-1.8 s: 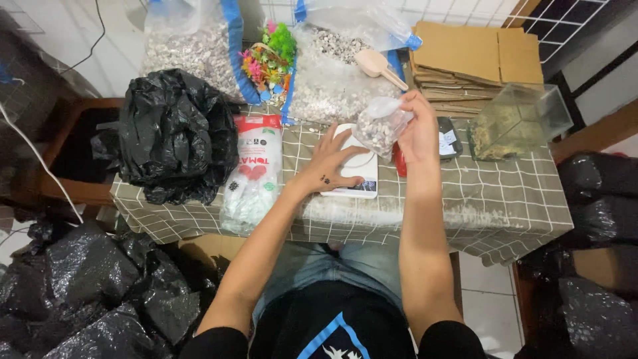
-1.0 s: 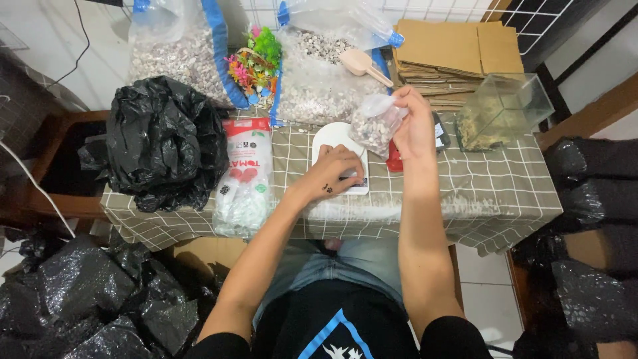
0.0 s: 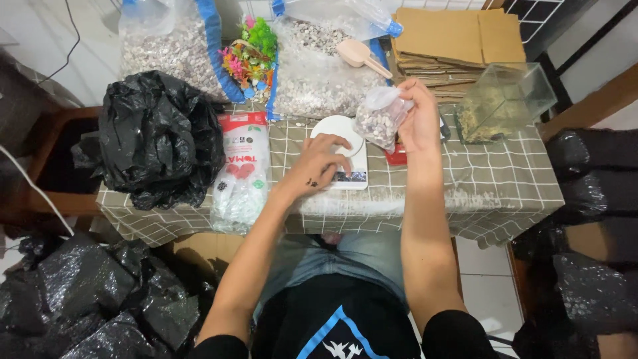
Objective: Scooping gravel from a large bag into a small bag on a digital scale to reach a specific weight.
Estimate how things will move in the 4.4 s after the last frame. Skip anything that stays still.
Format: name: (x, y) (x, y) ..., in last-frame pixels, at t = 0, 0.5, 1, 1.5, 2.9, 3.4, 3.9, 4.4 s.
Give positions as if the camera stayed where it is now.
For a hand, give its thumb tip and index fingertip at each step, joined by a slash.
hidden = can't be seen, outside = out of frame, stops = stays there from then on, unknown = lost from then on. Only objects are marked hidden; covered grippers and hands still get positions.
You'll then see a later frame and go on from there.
small clear plastic bag of gravel: (381, 119) (363, 123) (346, 118) (341, 125) (345, 86) (346, 22) (340, 17) (343, 14)
left hand: (335, 166)/(346, 174) (308, 127)/(322, 119) (305, 122)/(316, 105) (308, 121)/(321, 104) (345, 112)/(330, 100) (341, 29)/(336, 33) (338, 26)/(340, 30) (338, 20)/(330, 33)
right hand: (403, 93)/(401, 88) (384, 99)/(383, 97) (362, 92)/(360, 89) (352, 99)/(349, 96) (354, 95)/(360, 93) (346, 20)/(364, 1) (337, 25)/(346, 11) (341, 12)/(350, 0)

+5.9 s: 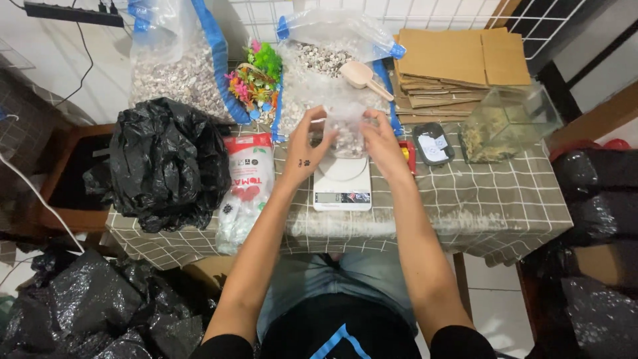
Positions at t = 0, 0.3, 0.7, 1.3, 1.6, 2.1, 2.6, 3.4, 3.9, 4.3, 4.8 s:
small clear plastic bag of gravel: (346, 131) (345, 132) (345, 132) (344, 124) (347, 79) (342, 46) (343, 44) (344, 53) (337, 112) (338, 118) (341, 121)
left hand: (340, 131)/(329, 108) (315, 121)/(310, 110) (320, 122)/(318, 109) (340, 125)/(325, 108) (341, 85)/(328, 76) (342, 58)/(334, 63) (342, 61)/(336, 66) (342, 62)/(331, 53) (329, 107)/(328, 100) (325, 120)/(325, 107) (353, 137)/(339, 114)
right hand: (361, 131)/(364, 116) (373, 125)/(384, 105) (370, 123)/(379, 106) (349, 130)/(360, 112) (352, 85)/(363, 67) (340, 52)/(354, 24) (341, 48)/(353, 25) (351, 53)/(358, 33) (342, 110)/(341, 93) (375, 96)/(380, 80) (373, 91)/(379, 86)

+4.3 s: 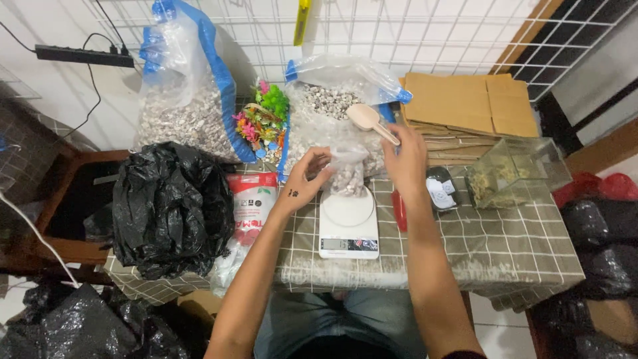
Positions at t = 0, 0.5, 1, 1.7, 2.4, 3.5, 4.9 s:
small clear plastic bag of gravel: (346, 171) (348, 172) (345, 181) (347, 189) (343, 193) (361, 193) (352, 196)
pale pink plastic scoop: (370, 121) (370, 122) (400, 163) (387, 170) (364, 173) (383, 167) (380, 100)
left hand: (332, 169)/(332, 156) (360, 189)/(345, 163) (343, 209)/(336, 171) (355, 211)/(343, 174) (350, 168)/(350, 146) (357, 212)/(348, 182) (308, 170)/(312, 162)
right hand: (382, 142)/(387, 127) (379, 135)/(385, 131) (422, 161)/(426, 162) (403, 167)/(405, 166) (361, 180)/(366, 180) (401, 160)/(389, 167) (380, 110)/(380, 101)

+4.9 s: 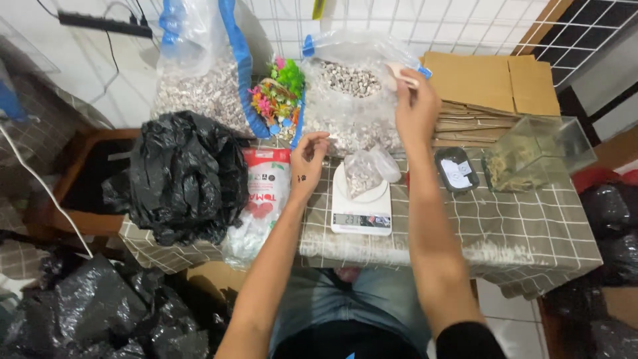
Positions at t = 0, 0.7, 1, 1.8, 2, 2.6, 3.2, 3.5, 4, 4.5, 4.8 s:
pale pink plastic scoop: (399, 75) (411, 153) (406, 155) (399, 156) (398, 154) (415, 159) (394, 78) (416, 129) (396, 159) stops
left hand: (323, 143)/(327, 135) (351, 163)/(354, 157) (354, 167)/(356, 159) (376, 196)/(367, 157) (375, 191)/(367, 156) (349, 170)/(371, 155) (336, 165)/(352, 156) (338, 163)/(353, 158) (342, 174)/(356, 160) (375, 192)/(367, 151) (358, 169)/(361, 152)
right hand: (400, 82)/(400, 73) (435, 139)/(424, 142) (421, 141)/(412, 146) (411, 138)/(402, 149) (416, 140)/(405, 148) (450, 148)/(433, 153) (393, 83)/(393, 76) (438, 130)/(432, 126) (416, 146)/(411, 153) (412, 142)/(398, 150) (415, 147)/(399, 154)

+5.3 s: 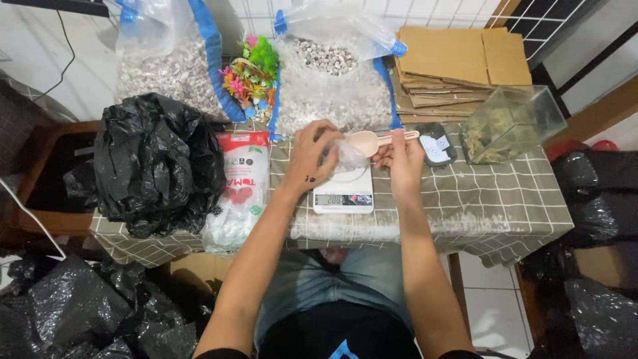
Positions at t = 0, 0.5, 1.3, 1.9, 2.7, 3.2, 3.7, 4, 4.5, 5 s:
pale pink plastic scoop: (374, 142) (390, 84) (401, 138) (373, 138) (374, 141) (375, 143) (388, 143) (392, 119) (367, 56) (398, 130)
left hand: (335, 146)/(344, 138) (318, 134)/(321, 130) (321, 137)/(327, 133) (346, 165)/(343, 141) (343, 158)/(343, 132) (337, 155)/(346, 135) (331, 155)/(351, 143) (318, 143)/(334, 141) (307, 134)/(319, 122) (317, 136)/(328, 133)
right hand: (397, 131)/(384, 137) (414, 78)/(407, 84) (427, 127)/(413, 130) (386, 125)/(384, 140) (393, 134)/(378, 139) (397, 133)/(382, 146) (418, 134)/(401, 144) (424, 114)/(412, 124) (369, 66)/(367, 54) (433, 113)/(430, 112)

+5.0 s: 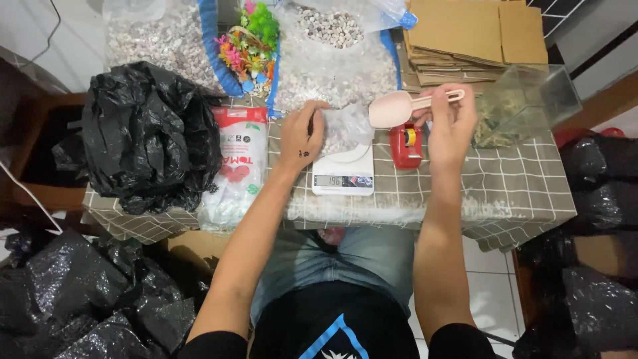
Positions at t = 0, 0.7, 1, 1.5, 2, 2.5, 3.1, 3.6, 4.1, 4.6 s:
pale pink plastic scoop: (404, 107) (371, 124) (367, 127) (374, 134) (388, 122) (371, 25) (389, 74) (389, 112) (377, 120) (360, 128)
left hand: (319, 111)/(330, 109) (335, 139)/(343, 113) (330, 129)/(346, 108) (330, 132)/(351, 116) (320, 117)/(330, 122) (320, 116)/(329, 109) (308, 111)/(322, 108) (329, 119)/(336, 113) (346, 139)/(349, 109) (344, 142)/(347, 111)
right hand: (443, 89)/(439, 89) (381, 115)/(387, 118) (366, 132)/(372, 131) (378, 144)/(378, 138) (394, 135)/(395, 132) (381, 40)/(379, 34) (396, 92)/(408, 86) (429, 91)/(422, 92) (399, 100)/(398, 95) (353, 120)/(356, 120)

